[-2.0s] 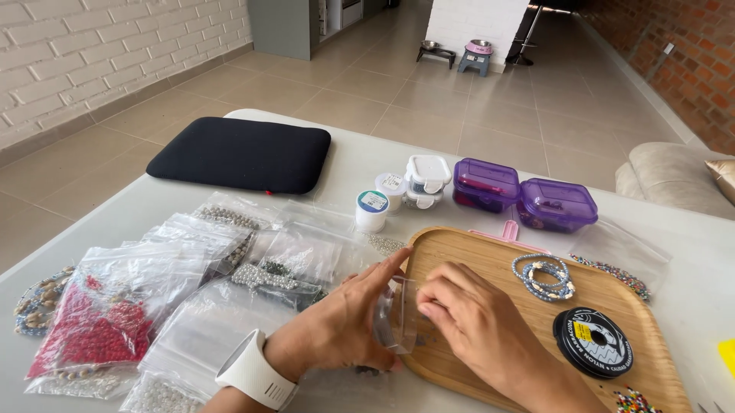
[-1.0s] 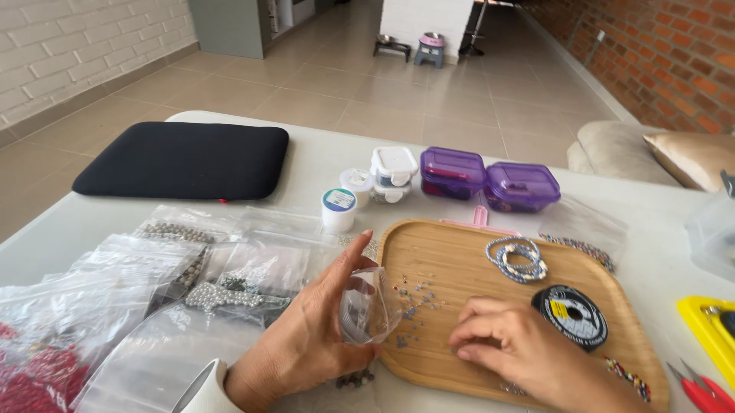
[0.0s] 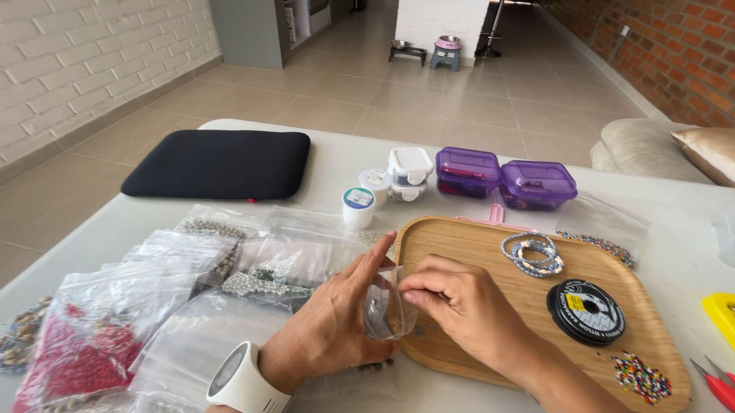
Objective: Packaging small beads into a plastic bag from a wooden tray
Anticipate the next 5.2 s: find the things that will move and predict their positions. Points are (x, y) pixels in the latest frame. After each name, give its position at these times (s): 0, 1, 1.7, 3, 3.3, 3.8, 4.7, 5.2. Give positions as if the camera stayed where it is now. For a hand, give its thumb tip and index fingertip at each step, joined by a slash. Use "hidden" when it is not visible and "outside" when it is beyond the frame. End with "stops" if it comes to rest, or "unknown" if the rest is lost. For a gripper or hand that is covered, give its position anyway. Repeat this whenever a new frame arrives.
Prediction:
small clear plastic zip bag: (387, 304) (384, 303) (381, 303) (371, 289) (381, 300) stops
left hand: (393, 351)/(389, 233) (390, 346)/(385, 230) (393, 347)/(384, 232) (384, 333)/(367, 217) (390, 344)/(382, 228) stops
right hand: (405, 295)/(400, 294) (401, 301)/(401, 300) (423, 322)/(423, 324) (411, 326)/(409, 332) (402, 289)/(399, 289) (420, 334)/(421, 334) (426, 310)/(425, 309) (414, 328)/(418, 333)

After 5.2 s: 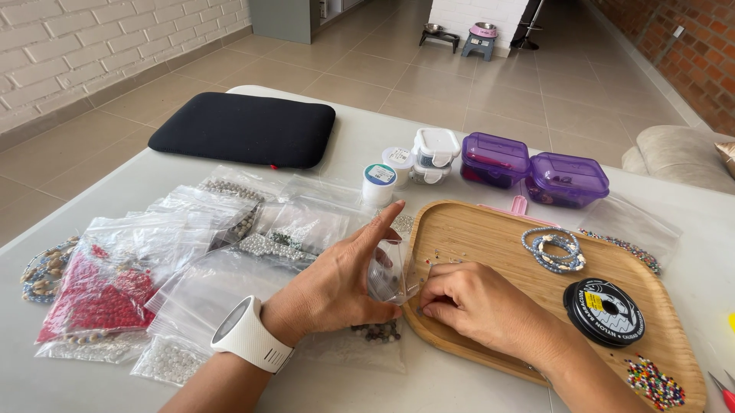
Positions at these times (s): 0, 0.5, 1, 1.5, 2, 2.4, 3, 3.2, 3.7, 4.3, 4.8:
right hand: (424, 307)/(427, 312) (429, 285)/(428, 282) (417, 314)/(416, 317) (410, 277)/(406, 275) (425, 314)/(422, 314) (429, 276)/(431, 282) (420, 279)/(418, 280) (422, 278)/(423, 279) (440, 264)/(441, 265) (441, 298)/(445, 300) (435, 264)/(431, 259)

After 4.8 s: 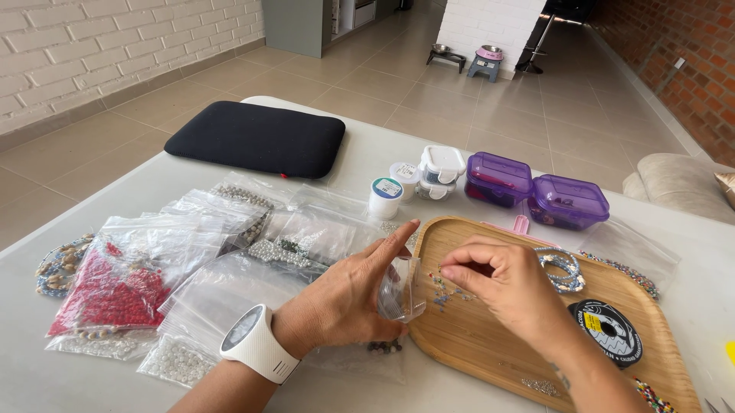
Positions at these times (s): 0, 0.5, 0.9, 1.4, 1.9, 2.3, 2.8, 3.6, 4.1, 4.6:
right hand: (440, 277)/(436, 273) (441, 305)/(440, 308) (443, 287)/(437, 282) (440, 303)/(441, 306) (452, 303)/(451, 307) (470, 356)/(463, 351) (458, 346)/(459, 351) (432, 296)/(434, 301) (425, 284)/(427, 290) (436, 298)/(438, 302)

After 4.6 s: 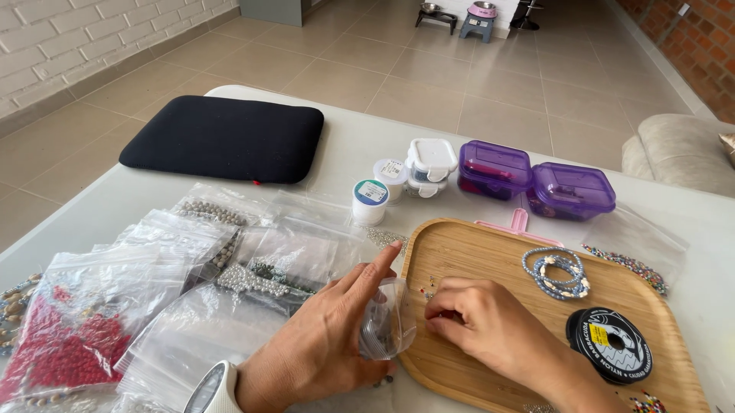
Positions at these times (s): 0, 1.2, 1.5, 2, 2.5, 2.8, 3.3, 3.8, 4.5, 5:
right hand: (426, 322)/(429, 324) (428, 309)/(431, 314) (408, 304)/(399, 297) (450, 370)/(453, 373) (441, 350)/(446, 351) (446, 373)/(445, 370) (410, 328)/(412, 333) (430, 352)/(435, 353) (423, 294)/(418, 291) (422, 298)/(425, 296)

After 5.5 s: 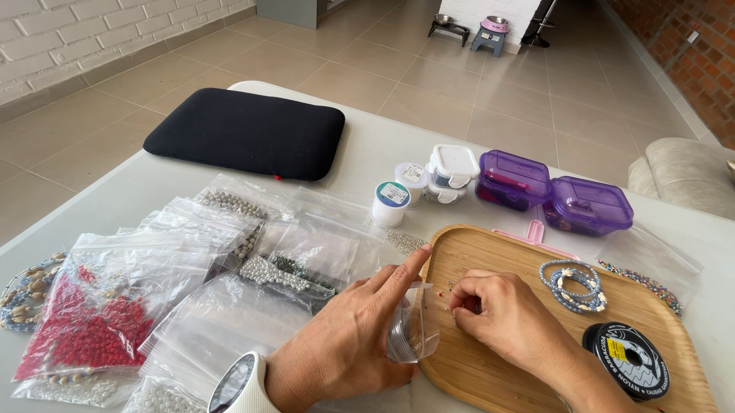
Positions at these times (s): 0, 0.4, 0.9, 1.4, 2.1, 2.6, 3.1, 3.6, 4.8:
right hand: (461, 311)/(452, 317) (440, 310)/(441, 317) (468, 322)/(465, 324) (459, 323)/(459, 328) (456, 326)/(455, 329) (460, 324)/(453, 326) (461, 328)/(457, 330) (456, 328)/(455, 332) (457, 314)/(454, 312)

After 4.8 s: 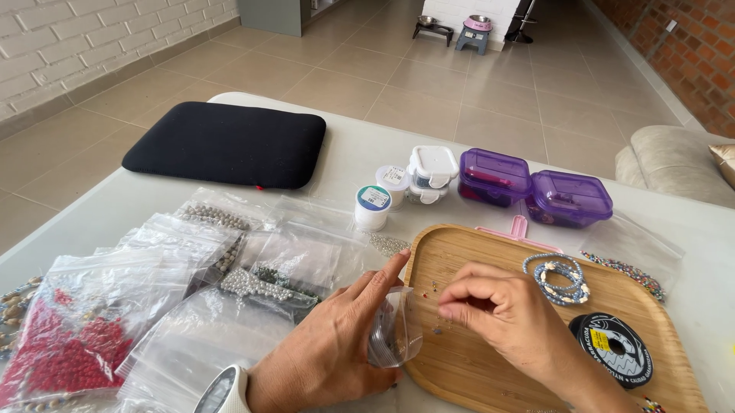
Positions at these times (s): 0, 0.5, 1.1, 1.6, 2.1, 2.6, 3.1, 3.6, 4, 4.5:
small clear plastic zip bag: (393, 328) (395, 328) (394, 327) (394, 329) (395, 328) (393, 325) (392, 304) (399, 309) stops
left hand: (396, 377)/(406, 250) (394, 376)/(406, 251) (393, 377)/(404, 249) (398, 377)/(404, 250) (397, 376)/(403, 251) (397, 377)/(402, 247) (402, 345)/(383, 232) (402, 351)/(394, 239) stops
right hand: (439, 314)/(437, 313) (437, 330)/(443, 335) (428, 316)/(424, 314) (436, 332)/(439, 335) (442, 330)/(449, 332) (437, 296)/(442, 304) (464, 307)/(461, 308) (461, 305)/(458, 307) (422, 306)/(420, 300) (449, 297)/(447, 299)

